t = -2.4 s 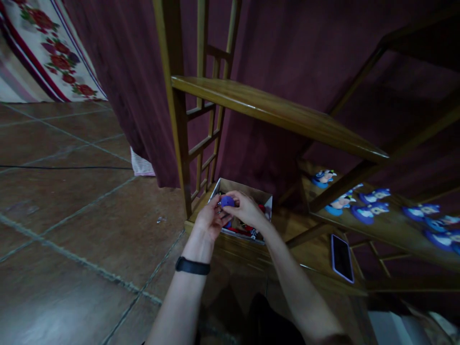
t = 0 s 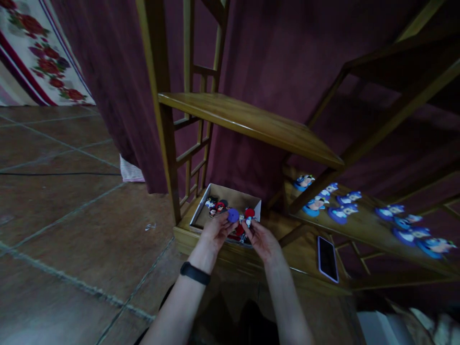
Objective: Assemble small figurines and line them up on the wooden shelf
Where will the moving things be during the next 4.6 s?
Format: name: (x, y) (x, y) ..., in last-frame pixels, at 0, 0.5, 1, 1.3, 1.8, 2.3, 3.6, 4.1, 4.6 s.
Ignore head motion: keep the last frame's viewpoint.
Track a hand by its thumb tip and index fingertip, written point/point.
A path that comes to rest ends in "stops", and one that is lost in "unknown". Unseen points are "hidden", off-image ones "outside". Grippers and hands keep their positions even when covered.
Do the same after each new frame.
round purple figurine base: (233, 216) (245, 220) (247, 218) (245, 219) (245, 221) (242, 221) (239, 223) (242, 228) (244, 228)
left hand: (229, 214)/(230, 211) (243, 218)/(242, 217) (245, 219)/(243, 218) (245, 220)/(243, 219) (244, 220)/(242, 220) (244, 223)/(241, 221) (242, 223)/(235, 217) (241, 223)/(238, 222) (241, 225)/(240, 222)
right hand: (252, 220)/(253, 218) (252, 218)/(253, 216) (250, 218)/(255, 213) (249, 220)/(253, 215) (249, 221)/(253, 215) (248, 221)/(252, 217) (243, 224)/(244, 216) (245, 224)/(243, 218) (249, 224)/(246, 223)

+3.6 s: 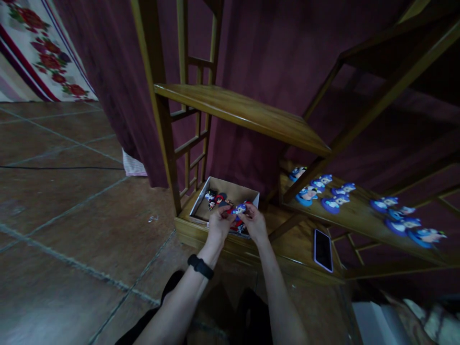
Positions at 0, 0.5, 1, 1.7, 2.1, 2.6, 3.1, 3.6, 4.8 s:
round purple figurine base: (236, 213) (238, 217) (240, 218) (239, 220) (238, 220) (246, 214) (247, 214) (240, 215) (241, 221)
left hand: (238, 214)/(232, 208) (238, 213)/(235, 212) (238, 215)/(237, 213) (236, 215)/(235, 214) (236, 215)/(235, 214) (241, 214)/(238, 204) (243, 213)/(240, 204) (239, 210)/(239, 208) (239, 218)/(239, 214)

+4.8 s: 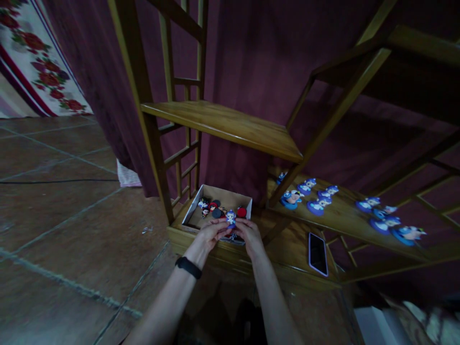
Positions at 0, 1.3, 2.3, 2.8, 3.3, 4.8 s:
round purple figurine base: (231, 227) (231, 219) (228, 224) (231, 227) (232, 228) (233, 254)
small purple and white figurine: (231, 218) (235, 214) (229, 217) (232, 219) (232, 219) (235, 243)
left hand: (230, 225)/(230, 220) (229, 221)/(225, 216) (226, 221)/(225, 218) (229, 223)/(228, 222) (229, 224)/(228, 222) (228, 248)/(226, 245)
right hand: (235, 221)/(234, 220) (234, 220)/(236, 210) (234, 220)/(233, 219) (235, 222)/(235, 223) (237, 223)/(237, 224) (239, 252)/(240, 250)

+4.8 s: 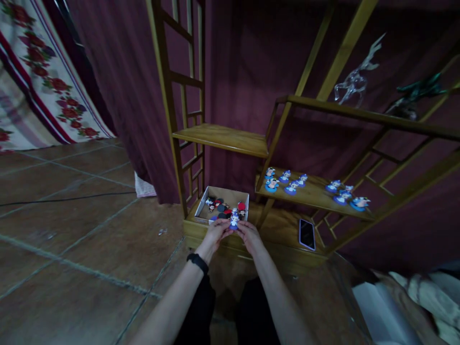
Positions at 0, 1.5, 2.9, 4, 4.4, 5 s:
round purple figurine base: (234, 227) (237, 269) stops
small purple and white figurine: (234, 219) (238, 260) stops
left hand: (230, 224)/(228, 222) (242, 274)/(234, 266) (238, 265)/(234, 266) (242, 271)/(236, 262) stops
right hand: (238, 224)/(239, 224) (241, 267)/(243, 265) (239, 267)/(242, 265) (242, 264)/(243, 261) stops

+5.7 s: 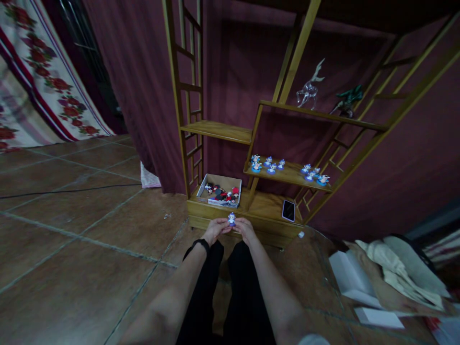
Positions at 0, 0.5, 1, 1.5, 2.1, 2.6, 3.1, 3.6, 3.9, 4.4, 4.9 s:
round purple figurine base: (231, 224) (231, 223) (230, 223) (233, 223) (238, 226) (236, 224) (230, 221) (234, 222) (240, 221) (285, 174) (282, 173)
small purple and white figurine: (231, 218) (231, 219) (232, 218) (236, 219) (238, 223) (237, 221) (231, 216) (235, 218) (242, 216) (289, 169) (284, 168)
left hand: (232, 223)/(230, 222) (232, 225)/(229, 220) (234, 227)/(228, 220) (233, 230)/(234, 218) (231, 230)/(234, 220) (232, 229)/(235, 219) (235, 226)/(234, 221) (237, 228)/(236, 224) (238, 225)/(235, 214) (237, 222)/(235, 215) (236, 220)/(236, 218)
right hand: (234, 221)/(235, 221) (233, 223)/(235, 220) (233, 223)/(232, 220) (235, 227)/(234, 218) (238, 230)/(236, 218) (237, 228)/(236, 217) (234, 223)/(233, 218) (233, 223)/(234, 218) (241, 218)/(242, 214) (287, 171)/(287, 169) (282, 171)/(283, 170)

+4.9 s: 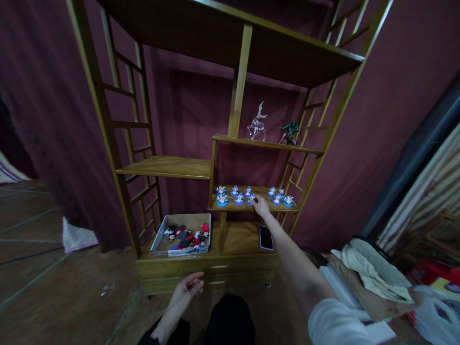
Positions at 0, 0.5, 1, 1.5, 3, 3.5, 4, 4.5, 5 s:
right hand: (251, 201)/(251, 199) (246, 203)/(246, 197) (235, 202)/(241, 196) (235, 203)/(241, 195) (248, 204)/(253, 196) stops

